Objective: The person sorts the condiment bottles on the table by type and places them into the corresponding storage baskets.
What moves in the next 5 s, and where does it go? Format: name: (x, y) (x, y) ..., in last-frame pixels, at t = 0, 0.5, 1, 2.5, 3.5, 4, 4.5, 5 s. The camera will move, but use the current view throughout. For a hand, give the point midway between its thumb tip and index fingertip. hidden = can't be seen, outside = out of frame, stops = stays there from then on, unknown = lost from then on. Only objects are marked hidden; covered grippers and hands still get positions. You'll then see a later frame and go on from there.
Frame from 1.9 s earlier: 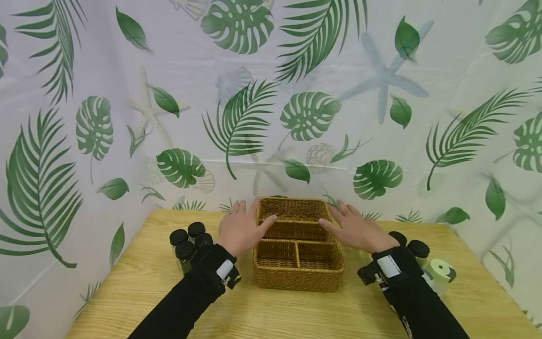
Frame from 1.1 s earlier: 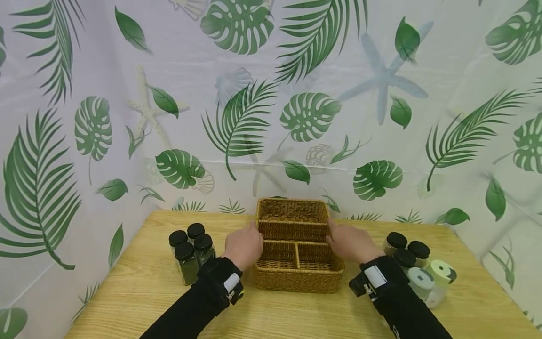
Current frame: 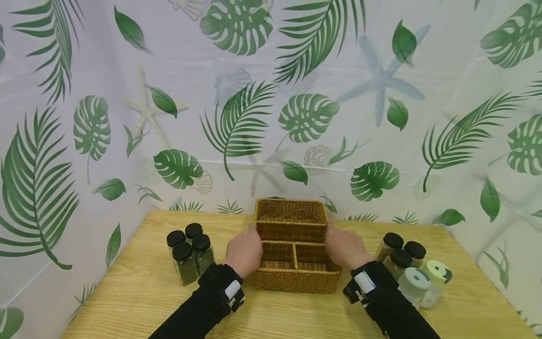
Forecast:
wicker basket with compartments: (295, 246) (295, 246) (295, 248) (294, 265) (295, 273) stops
left hand: (266, 228) (266, 228) (266, 229) (264, 243) (264, 248) stops
right hand: (332, 226) (333, 226) (332, 226) (335, 241) (336, 248) (337, 250) (344, 247) (397, 259)

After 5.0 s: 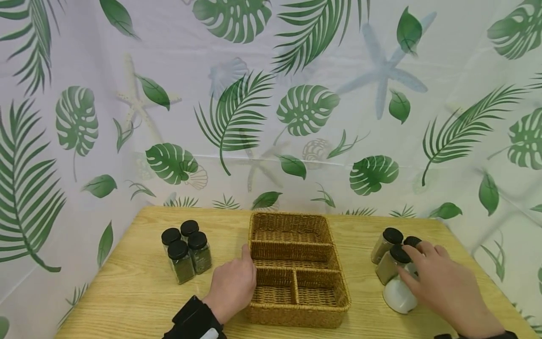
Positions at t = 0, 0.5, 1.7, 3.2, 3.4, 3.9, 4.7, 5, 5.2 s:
white shaker with blue cap: (402, 290) (402, 289) (361, 247) (280, 223) (277, 225) (273, 230) (273, 227) stops
right hand: (397, 254) (399, 261) (358, 223) (281, 207) (277, 210) (273, 214) (279, 212) (297, 213) (310, 215)

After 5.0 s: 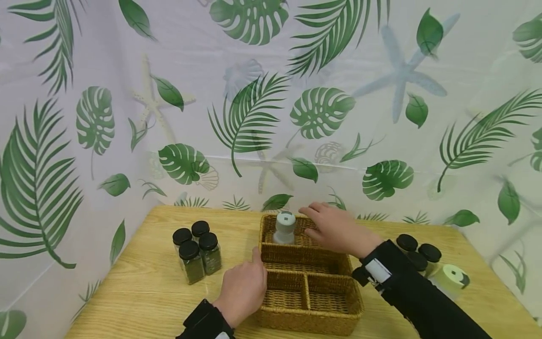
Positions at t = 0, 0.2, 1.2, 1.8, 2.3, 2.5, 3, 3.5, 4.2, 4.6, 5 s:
white shaker with yellow-green cap: (449, 282) (449, 282) (449, 282) (449, 282) (449, 282) (456, 293) (453, 293) (454, 293) (464, 281) (451, 264) (422, 251)
right hand: (308, 217) (322, 219) (397, 233) (418, 245) (440, 258) (442, 263) (441, 266) (444, 266) (449, 254) (437, 238) (410, 227)

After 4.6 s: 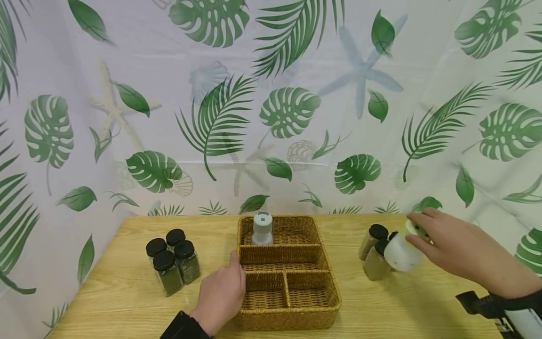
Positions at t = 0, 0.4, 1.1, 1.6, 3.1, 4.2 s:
white shaker with yellow-green cap: (406, 247) (381, 237) (324, 223) (305, 220) (297, 230) (297, 227)
right hand: (402, 225) (378, 216) (324, 206) (306, 202) (299, 215) (322, 213)

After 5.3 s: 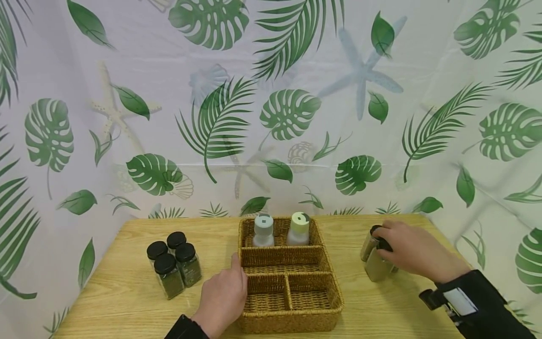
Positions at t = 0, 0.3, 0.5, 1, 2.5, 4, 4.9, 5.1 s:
black-lidded jar of tan spice: (379, 262) (380, 262) (379, 261) (379, 261) (355, 249) (279, 256) (260, 260) (259, 261)
right hand: (374, 239) (377, 244) (377, 244) (378, 245) (355, 233) (285, 243) (267, 248) (265, 249)

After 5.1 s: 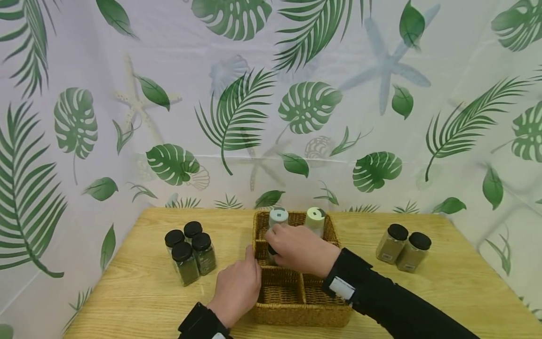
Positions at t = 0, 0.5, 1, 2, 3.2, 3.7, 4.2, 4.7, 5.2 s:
black-lidded jar of tan spice: (392, 244) (392, 244) (392, 244) (392, 244) (389, 244) (389, 243) (389, 240) (371, 239) (345, 241)
right hand: (279, 242) (278, 244) (290, 237) (368, 222) (387, 229) (386, 227) (384, 223) (367, 222) (342, 222)

